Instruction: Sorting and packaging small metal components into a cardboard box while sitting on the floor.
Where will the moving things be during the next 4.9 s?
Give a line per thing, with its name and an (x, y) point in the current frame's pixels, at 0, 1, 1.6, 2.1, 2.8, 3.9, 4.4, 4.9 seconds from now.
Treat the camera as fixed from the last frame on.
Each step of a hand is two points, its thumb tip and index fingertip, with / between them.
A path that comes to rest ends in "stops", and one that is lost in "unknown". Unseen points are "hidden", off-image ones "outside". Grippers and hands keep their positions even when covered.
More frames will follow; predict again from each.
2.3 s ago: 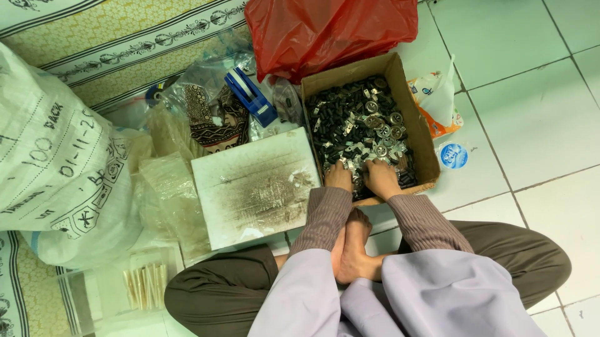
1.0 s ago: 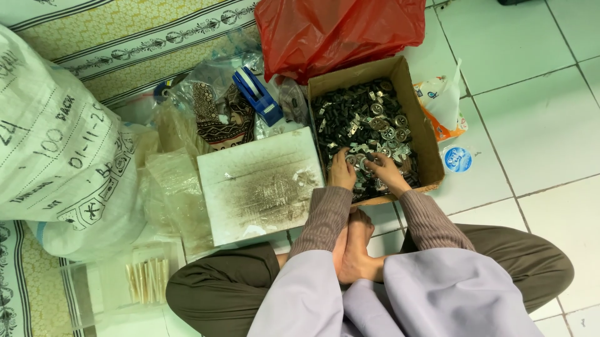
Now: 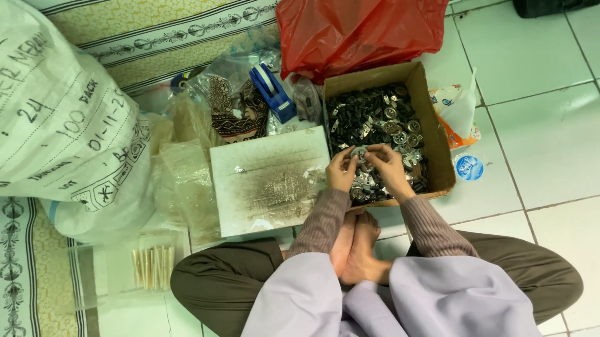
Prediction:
round silver metal buckle: (359, 154) (289, 161) stops
round silver metal buckle: hidden hidden hidden hidden (365, 166) (352, 162) (275, 166) (278, 161)
left hand: (354, 156)/(353, 147) (279, 171)/(277, 164) (285, 166)/(273, 152) (354, 187)/(358, 163) (362, 168)/(360, 161) (346, 166)/(344, 161) (270, 174)/(270, 170) (280, 175)/(276, 167)
right hand: (365, 154)/(367, 148) (287, 187)/(287, 167) (328, 161)/(333, 137) (362, 187)/(362, 161) (364, 167)/(367, 162) (354, 161)/(352, 158) (281, 188)/(281, 170) (280, 189)/(282, 168)

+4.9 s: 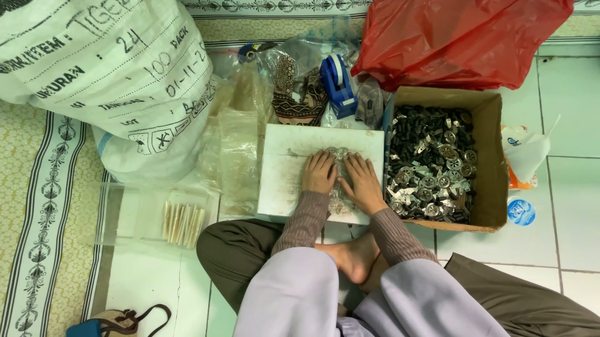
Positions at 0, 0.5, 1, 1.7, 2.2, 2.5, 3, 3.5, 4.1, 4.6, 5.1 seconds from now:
round silver metal buckle: hidden hidden hidden hidden hidden hidden (420, 169) (422, 168) (323, 153) hidden hidden
left hand: (336, 165)/(334, 156) (334, 164)/(332, 156) (368, 157)/(370, 148) (401, 187)/(400, 179) (405, 184)/(402, 179) (406, 182)/(403, 179) (414, 168)/(413, 165) (425, 172)/(423, 164) (322, 156)/(315, 146) (323, 156)/(318, 149) (327, 166)/(328, 154)
right hand: (337, 178)/(343, 159) (332, 185)/(342, 159) (404, 169)/(403, 157) (400, 198)/(408, 182) (402, 198)/(413, 175) (402, 199)/(407, 186) (431, 174)/(431, 165) (430, 171)/(430, 168) (364, 183)/(366, 170) (330, 172)/(335, 154) (329, 173)/(334, 156)

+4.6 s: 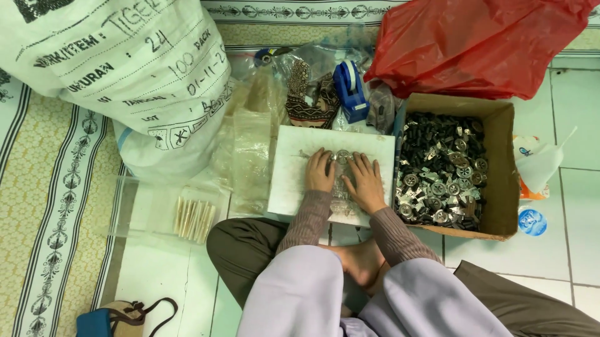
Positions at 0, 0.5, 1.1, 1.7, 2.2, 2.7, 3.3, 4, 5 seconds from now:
round silver metal buckle: hidden hidden hidden hidden hidden hidden hidden (425, 179) (389, 175)
left hand: (335, 160)/(330, 153) (338, 171)/(340, 158) (335, 170)/(334, 157) (336, 170)/(338, 158) (332, 164)/(332, 151) (386, 169)/(389, 159) (407, 196)/(411, 181) (427, 183)/(419, 167) (388, 176)/(386, 173)
right hand: (341, 176)/(347, 159) (340, 177)/(346, 160) (339, 178)/(339, 163) (341, 176)/(345, 161) (362, 171)/(363, 160) (421, 175)/(420, 172) (412, 203)/(419, 181) (431, 185)/(434, 178) (398, 177)/(398, 176)

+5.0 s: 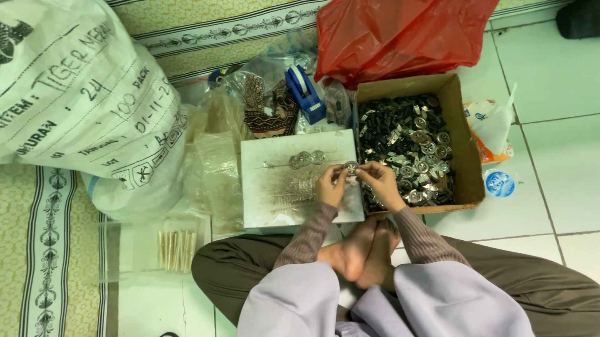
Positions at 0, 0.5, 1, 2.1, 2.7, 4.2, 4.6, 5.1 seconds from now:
round silver metal buckle: (352, 168) (321, 169) (317, 168) stops
left hand: (347, 171)/(346, 168) (303, 173)/(290, 158) (306, 174)/(304, 164) (365, 164)/(365, 154) (391, 194)/(387, 178) (308, 169)/(303, 163) (303, 169)/(299, 164) (302, 169)/(299, 161)
right hand: (354, 170)/(355, 169) (322, 169)/(322, 164) (316, 168)/(316, 162) (382, 176)/(388, 161) (400, 184)/(404, 165) (342, 178)/(344, 163) (306, 185)/(308, 167) (307, 188)/(305, 167)

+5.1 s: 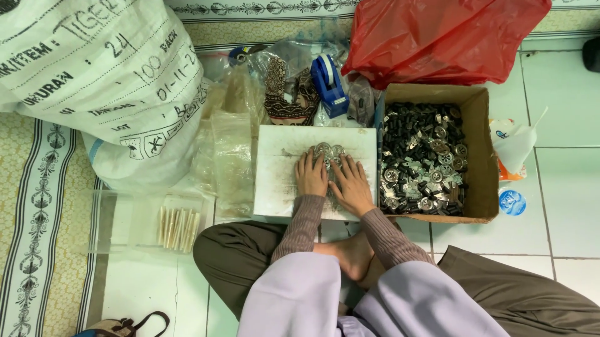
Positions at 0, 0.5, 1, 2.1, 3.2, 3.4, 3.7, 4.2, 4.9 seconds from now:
left hand: (324, 163)/(322, 154) (324, 163)/(321, 156) (347, 166)/(345, 156) (390, 190)/(393, 183) (391, 197)/(391, 188) (390, 196)/(390, 192) (389, 192)/(387, 193) (399, 196)/(400, 189) (413, 170)/(409, 170)
right hand: (328, 183)/(330, 162) (328, 183)/(333, 161) (395, 178)/(392, 171) (396, 211)/(402, 191) (398, 210)/(401, 192) (397, 210)/(401, 193) (396, 210)/(402, 192) (409, 201)/(410, 187) (429, 171)/(429, 165)

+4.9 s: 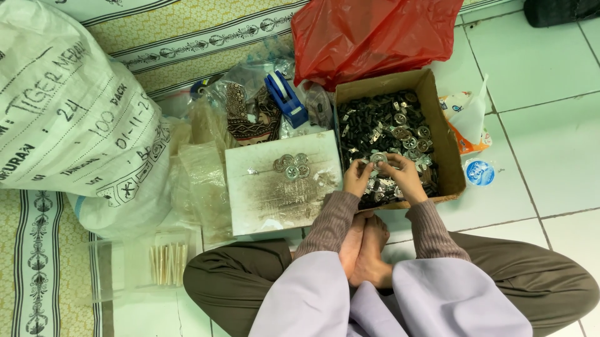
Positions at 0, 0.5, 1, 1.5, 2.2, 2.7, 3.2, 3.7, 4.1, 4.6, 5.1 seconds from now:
round silver metal buckle: (378, 159) (380, 156) (377, 160) (287, 183) hidden hidden hidden (278, 174) stops
left hand: (371, 163)/(369, 164) (374, 168)/(372, 162) (372, 165)/(370, 162) (295, 181)/(291, 184) (275, 177)/(270, 165) (279, 177)/(274, 162) (280, 177)/(273, 163) (281, 171)/(270, 161) (370, 188)/(370, 156) (366, 186)/(364, 175) (368, 174)/(369, 165)
right hand: (377, 163)/(379, 157) (386, 161)/(382, 170) (378, 168)/(377, 178) (319, 191)/(318, 177) (284, 191)/(282, 174) (290, 176)/(280, 161) (290, 176)/(283, 162) (364, 173)/(367, 162) (366, 197)/(368, 170) (376, 190)/(372, 178) (373, 168)/(371, 167)

